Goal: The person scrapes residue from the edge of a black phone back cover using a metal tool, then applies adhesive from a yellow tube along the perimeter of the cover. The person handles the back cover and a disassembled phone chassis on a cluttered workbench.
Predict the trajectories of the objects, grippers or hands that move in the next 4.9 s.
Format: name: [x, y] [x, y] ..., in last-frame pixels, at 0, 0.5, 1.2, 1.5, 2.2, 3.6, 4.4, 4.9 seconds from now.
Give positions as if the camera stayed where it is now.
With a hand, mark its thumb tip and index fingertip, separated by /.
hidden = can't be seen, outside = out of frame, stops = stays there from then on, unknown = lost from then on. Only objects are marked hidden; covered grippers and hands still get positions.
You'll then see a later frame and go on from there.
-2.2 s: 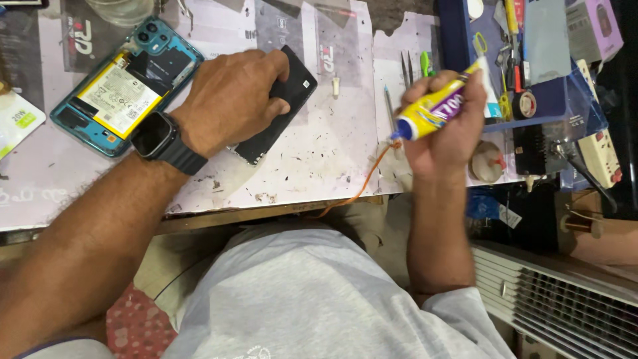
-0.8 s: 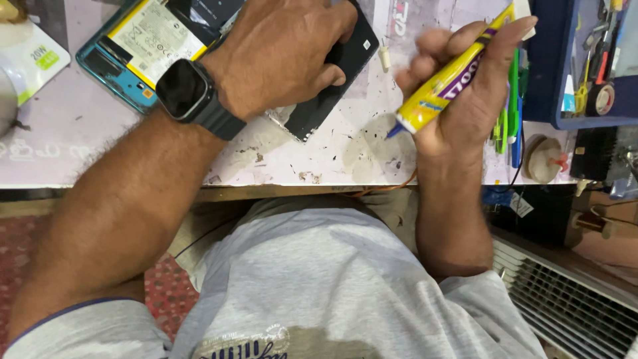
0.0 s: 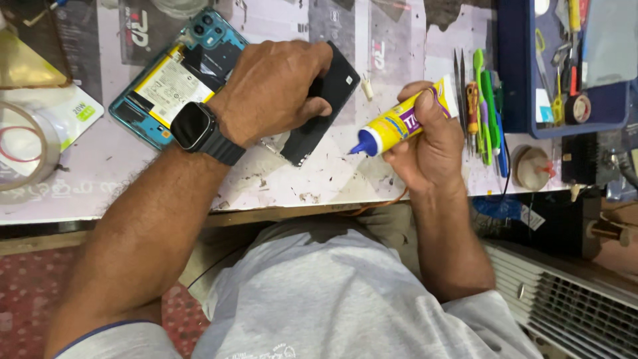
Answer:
black phone back cover: [312, 104] [309, 106] [312, 103] [314, 97] [319, 92] stops
yellow adhesive tube: [407, 120] [403, 116] [396, 140] [382, 149] [384, 143] [380, 140] stops
left hand: [327, 111]/[315, 73] [315, 119]/[310, 83] [309, 123]/[309, 89] [308, 114]/[314, 82] [306, 115]/[324, 73] [308, 119]/[316, 81] [307, 119]/[317, 81] [304, 115]/[316, 83]
right hand: [437, 86]/[406, 95] [426, 89]/[401, 78] [387, 140]/[388, 117] [375, 152]/[380, 130] [371, 150]/[385, 126] [368, 146]/[378, 126] stops

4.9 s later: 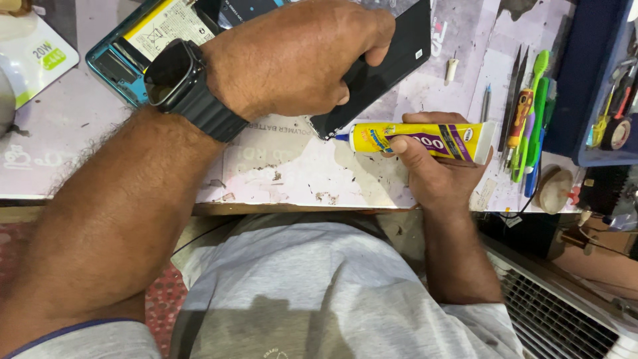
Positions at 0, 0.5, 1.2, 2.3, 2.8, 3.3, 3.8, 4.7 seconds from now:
yellow adhesive tube: [416, 140] [422, 135] [420, 135] [426, 129] [423, 128] [419, 130] [432, 121] [440, 116]
right hand: [400, 139]/[420, 119] [405, 134]/[423, 116] [402, 133]/[418, 115] [408, 125]/[421, 110] [405, 126]/[419, 110] [400, 128]/[415, 111] [414, 120]/[428, 103] [422, 113]/[438, 95]

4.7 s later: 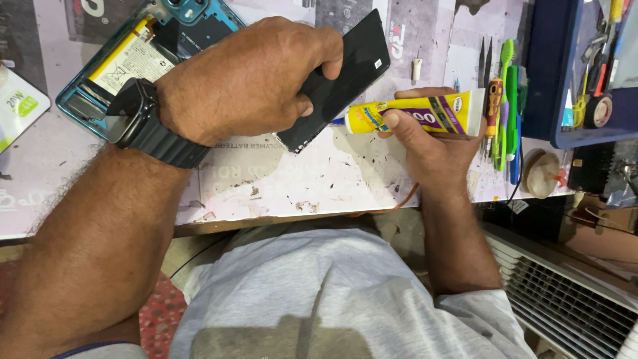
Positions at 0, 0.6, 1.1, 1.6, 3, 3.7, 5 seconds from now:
yellow adhesive tube: [410, 115] [406, 117] [416, 110] [424, 105] [435, 97] [444, 93] [447, 90]
right hand: [392, 114]/[406, 95] [391, 115]/[405, 97] [397, 109]/[412, 92] [405, 102]/[422, 85] [417, 93]/[432, 78] [423, 89]/[438, 73] [433, 82]/[445, 68]

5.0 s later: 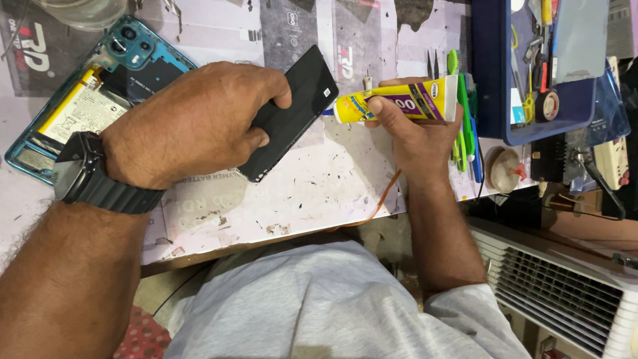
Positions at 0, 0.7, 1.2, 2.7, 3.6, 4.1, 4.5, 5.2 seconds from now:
black phone back cover: [281, 113] [282, 114] [282, 114] [281, 119] [273, 141] [270, 134] [276, 139] [280, 152]
yellow adhesive tube: [393, 103] [400, 96] [407, 91] [416, 91] [415, 121] [411, 134] [400, 146] [380, 165]
left hand: [263, 138]/[280, 102] [264, 139]/[282, 101] [266, 139]/[284, 101] [263, 137]/[285, 102] [264, 150]/[289, 103] [257, 126]/[262, 107] [263, 134]/[273, 118] [278, 148]/[277, 125]
right hand: [378, 97]/[389, 83] [384, 91]/[394, 78] [390, 85]/[398, 73] [398, 82]/[407, 70] [399, 124]/[414, 104] [393, 137]/[409, 114] [382, 151]/[395, 131] [362, 167]/[374, 148]

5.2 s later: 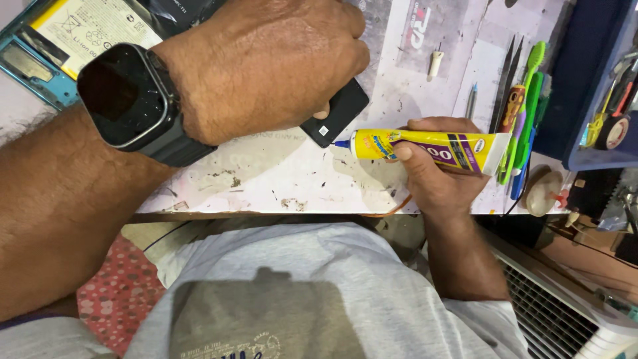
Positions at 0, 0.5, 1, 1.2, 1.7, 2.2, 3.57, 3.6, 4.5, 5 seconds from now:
yellow adhesive tube: [424, 149] [429, 145] [426, 144] [425, 141] [418, 146] [427, 140] [437, 130] [437, 129] [437, 128] [447, 121]
left hand: [321, 100]/[328, 70] [324, 94]/[328, 70] [323, 95]/[328, 72] [323, 94]/[328, 72] [325, 93]/[322, 72] [325, 85]/[324, 70] [324, 99]/[329, 66] [323, 100]/[329, 66] [324, 103]/[329, 68] [324, 107]/[326, 68]
right hand: [403, 146]/[423, 128] [405, 142]/[427, 125] [403, 140]/[423, 125] [402, 139]/[424, 122] [399, 142]/[418, 129] [405, 135]/[425, 121] [416, 125]/[437, 109] [416, 125]/[437, 110] [419, 122]/[441, 108] [430, 114]/[453, 99]

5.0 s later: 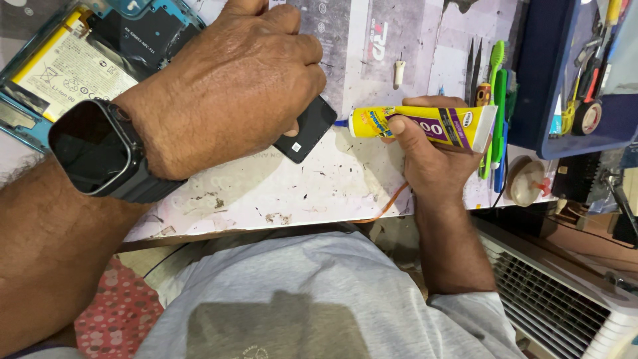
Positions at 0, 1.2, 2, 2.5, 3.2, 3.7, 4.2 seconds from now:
black phone back cover: [294, 121] [294, 122] [258, 96] [277, 96] [264, 112] [273, 115] [275, 116]
yellow adhesive tube: [417, 126] [421, 123] [439, 112] [439, 114] [380, 156] [368, 160] [367, 160]
left hand: [293, 126]/[290, 89] [290, 126]/[291, 89] [288, 115]/[293, 110] [291, 98]/[258, 49] [271, 109]/[282, 99] [267, 105]/[280, 86] [271, 103]/[279, 87]
right hand: [399, 121]/[419, 105] [404, 118]/[425, 102] [428, 110]/[441, 92] [426, 111]/[441, 91] [360, 154]/[377, 134] [348, 160]/[360, 140] [346, 161]/[358, 142]

